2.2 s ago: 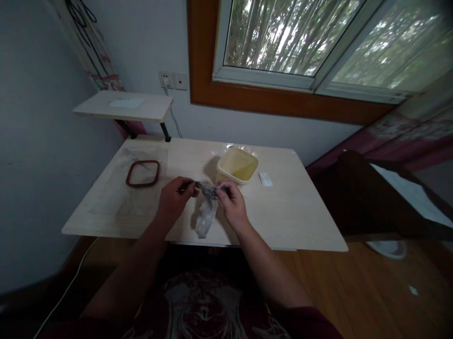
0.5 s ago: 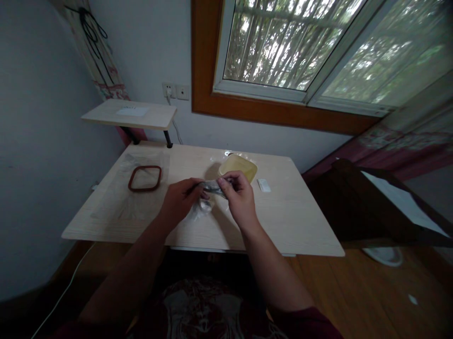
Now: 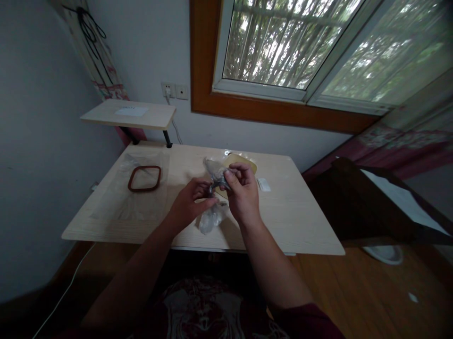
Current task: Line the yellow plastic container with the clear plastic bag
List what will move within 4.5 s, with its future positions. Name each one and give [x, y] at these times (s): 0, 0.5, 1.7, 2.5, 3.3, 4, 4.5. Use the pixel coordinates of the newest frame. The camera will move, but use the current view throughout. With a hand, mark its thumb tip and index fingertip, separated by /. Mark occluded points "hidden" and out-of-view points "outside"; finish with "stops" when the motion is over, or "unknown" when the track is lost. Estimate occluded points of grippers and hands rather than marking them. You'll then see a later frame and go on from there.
clear plastic bag: [212, 196] [194, 207] [198, 206] [190, 198] [192, 201] [197, 192] [194, 185]
left hand: [217, 199]/[210, 186] [196, 198]/[201, 185] [169, 177]/[161, 165] unknown
right hand: [226, 173]/[230, 168] [226, 164]/[231, 160] [208, 203]/[206, 205] [190, 201]/[195, 199] [193, 203]/[201, 202] [203, 195]/[210, 205] [220, 192]/[223, 204]

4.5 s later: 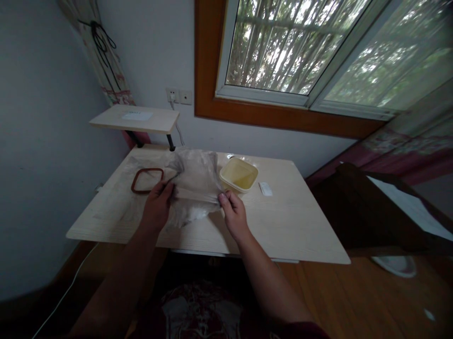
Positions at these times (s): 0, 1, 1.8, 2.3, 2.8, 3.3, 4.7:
clear plastic bag: [195, 188] [205, 202] [238, 188] [369, 167] [247, 146] [214, 164] [230, 174]
yellow plastic container: [238, 176] [238, 176] [238, 178] [238, 178] [235, 189] [232, 198] [230, 188]
left hand: [174, 184]/[172, 186] [180, 190]/[182, 192] unknown
right hand: [221, 196]/[224, 207] [229, 192]/[228, 191] [228, 213]/[227, 212] [322, 178]/[322, 176] [240, 167]/[237, 167] [224, 189]/[223, 184] unknown

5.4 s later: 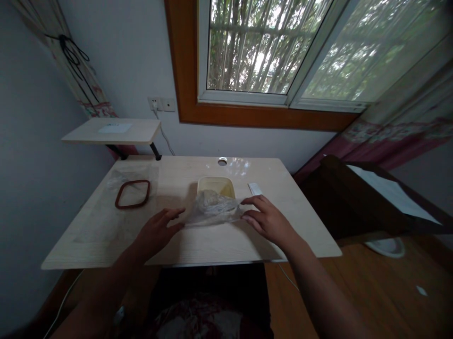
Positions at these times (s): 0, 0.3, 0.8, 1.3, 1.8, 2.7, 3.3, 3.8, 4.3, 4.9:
clear plastic bag: [213, 208] [212, 207] [214, 202] [212, 199] [213, 197] [207, 197] [209, 198] [208, 198] [209, 203] [209, 204]
yellow plastic container: [215, 197] [215, 197] [215, 197] [215, 197] [215, 197] [204, 204] [207, 201] [207, 202] stops
left hand: [179, 224]/[185, 212] [181, 224]/[189, 218] [200, 214]/[195, 201] [184, 215]/[188, 202] [194, 211]/[194, 203] [191, 181]/[188, 188] [192, 182]/[188, 189] [196, 190]/[194, 195] [192, 206]/[187, 206] [190, 219]/[184, 206]
right hand: [244, 217]/[242, 219] [242, 209]/[241, 208] [233, 208]/[237, 189] [237, 207]/[236, 191] [234, 191]/[235, 191] [228, 183]/[229, 190] [227, 179]/[229, 183] [224, 188]/[226, 188] [224, 201]/[226, 198] [226, 216]/[230, 203]

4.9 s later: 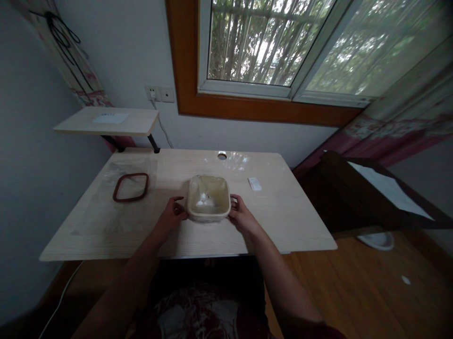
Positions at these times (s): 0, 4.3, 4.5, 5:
clear plastic bag: [209, 198] [196, 197] [200, 200] [197, 197]
yellow plastic container: [209, 199] [196, 201] [197, 204] [197, 198]
left hand: [189, 212]/[184, 199] [201, 202]/[203, 202] [199, 206]/[200, 205] [179, 209]/[172, 188]
right hand: [225, 210]/[229, 197] [206, 222]/[205, 214] [209, 221]/[207, 212] [216, 220]/[221, 198]

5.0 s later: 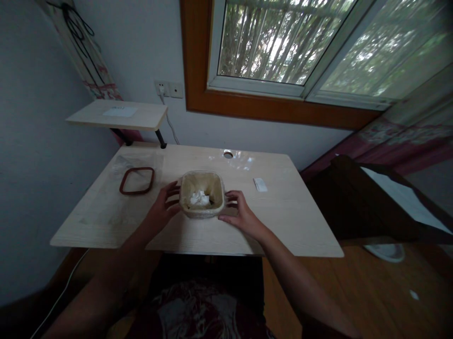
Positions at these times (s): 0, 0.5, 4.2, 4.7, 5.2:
clear plastic bag: [202, 194] [202, 194] [193, 190] [194, 201] [191, 189]
yellow plastic container: [202, 195] [202, 195] [194, 194] [195, 202] [194, 194]
left hand: [184, 204]/[177, 183] [183, 210]/[180, 201] [185, 212]/[180, 211] [180, 211]/[182, 208] [181, 214]/[182, 213]
right hand: [220, 218]/[227, 196] [221, 207]/[223, 201] [188, 196]/[184, 192] unknown

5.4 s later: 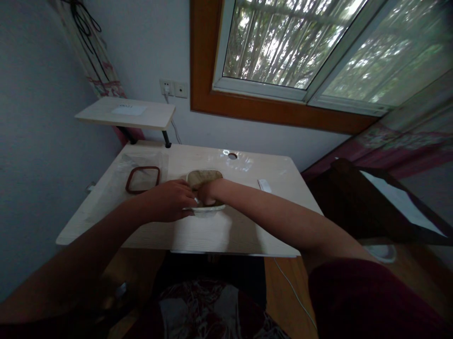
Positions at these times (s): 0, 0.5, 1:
left hand: [195, 213]/[196, 213] [200, 176]/[199, 169] unknown
right hand: [210, 204]/[197, 203] [213, 172]/[208, 167] [213, 175]/[214, 171]

